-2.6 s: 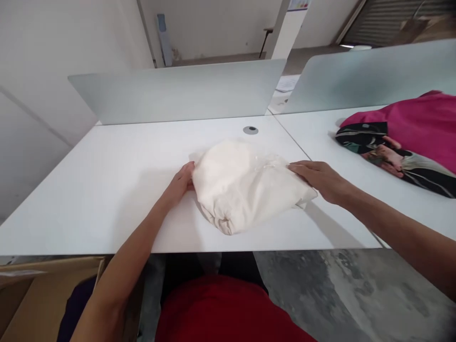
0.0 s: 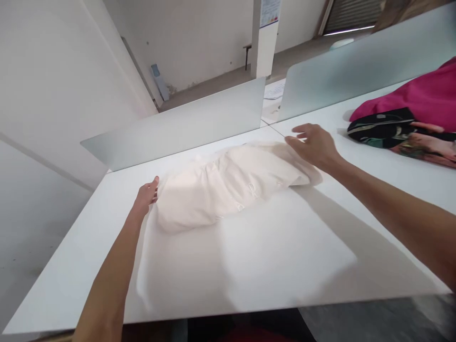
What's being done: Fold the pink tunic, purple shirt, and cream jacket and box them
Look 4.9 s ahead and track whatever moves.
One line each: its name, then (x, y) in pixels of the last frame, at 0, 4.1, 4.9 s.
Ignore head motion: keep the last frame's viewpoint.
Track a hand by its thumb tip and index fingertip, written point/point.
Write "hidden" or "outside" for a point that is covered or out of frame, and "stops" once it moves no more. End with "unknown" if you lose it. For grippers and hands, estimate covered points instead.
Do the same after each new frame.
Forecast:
cream zip-up jacket: (228, 182) (250, 229) (247, 221)
left hand: (163, 179)/(159, 187) (177, 179)/(170, 182) (174, 167)/(174, 172)
right hand: (285, 139)/(288, 135) (262, 152)/(265, 151) (254, 142)/(255, 140)

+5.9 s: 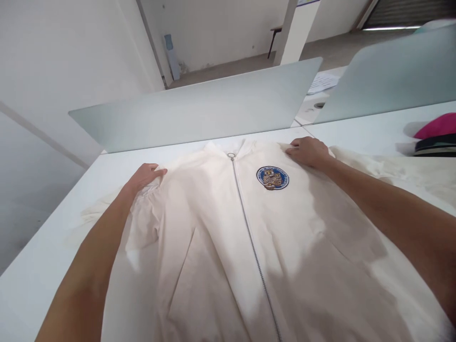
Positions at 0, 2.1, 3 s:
cream zip-up jacket: (248, 237) (251, 235) (259, 261)

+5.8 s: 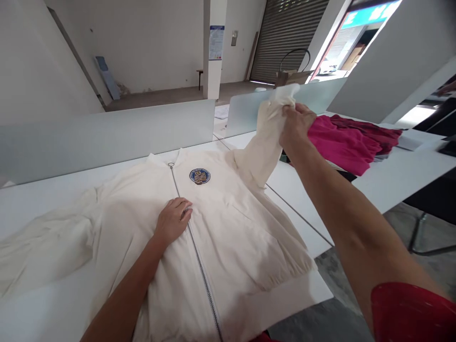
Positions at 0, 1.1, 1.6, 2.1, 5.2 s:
left hand: (188, 209)/(193, 207) (180, 192)/(179, 198) (173, 160)/(175, 153) (167, 185)/(167, 179) outside
right hand: (277, 96)/(273, 104) (225, 197)/(221, 190) (237, 187)/(227, 175) (246, 193)/(237, 181) (111, 225)/(111, 215)

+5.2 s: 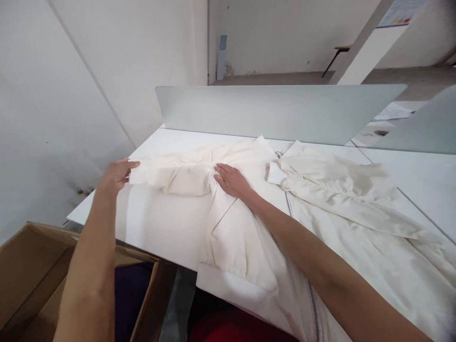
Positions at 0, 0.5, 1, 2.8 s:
cream zip-up jacket: (292, 219) (290, 223) (290, 222) (296, 232)
left hand: (142, 167)/(135, 164) (153, 172)/(147, 173) (142, 130)/(137, 122) (263, 95)/(257, 98)
right hand: (216, 175)/(214, 168) (214, 174)/(213, 167) (214, 174)/(210, 163) (388, 203)/(358, 184)

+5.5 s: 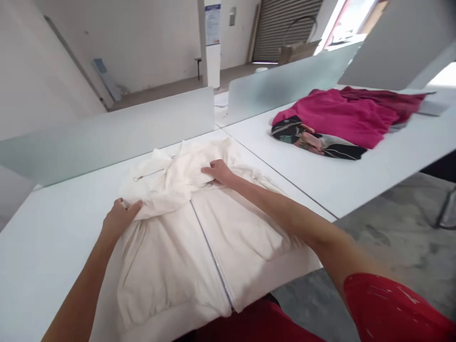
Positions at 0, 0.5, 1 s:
left hand: (141, 201)/(126, 201) (132, 197)/(128, 200) (118, 204)/(121, 205)
right hand: (199, 171)/(208, 169) (181, 159)/(185, 160) (202, 180)/(207, 179)

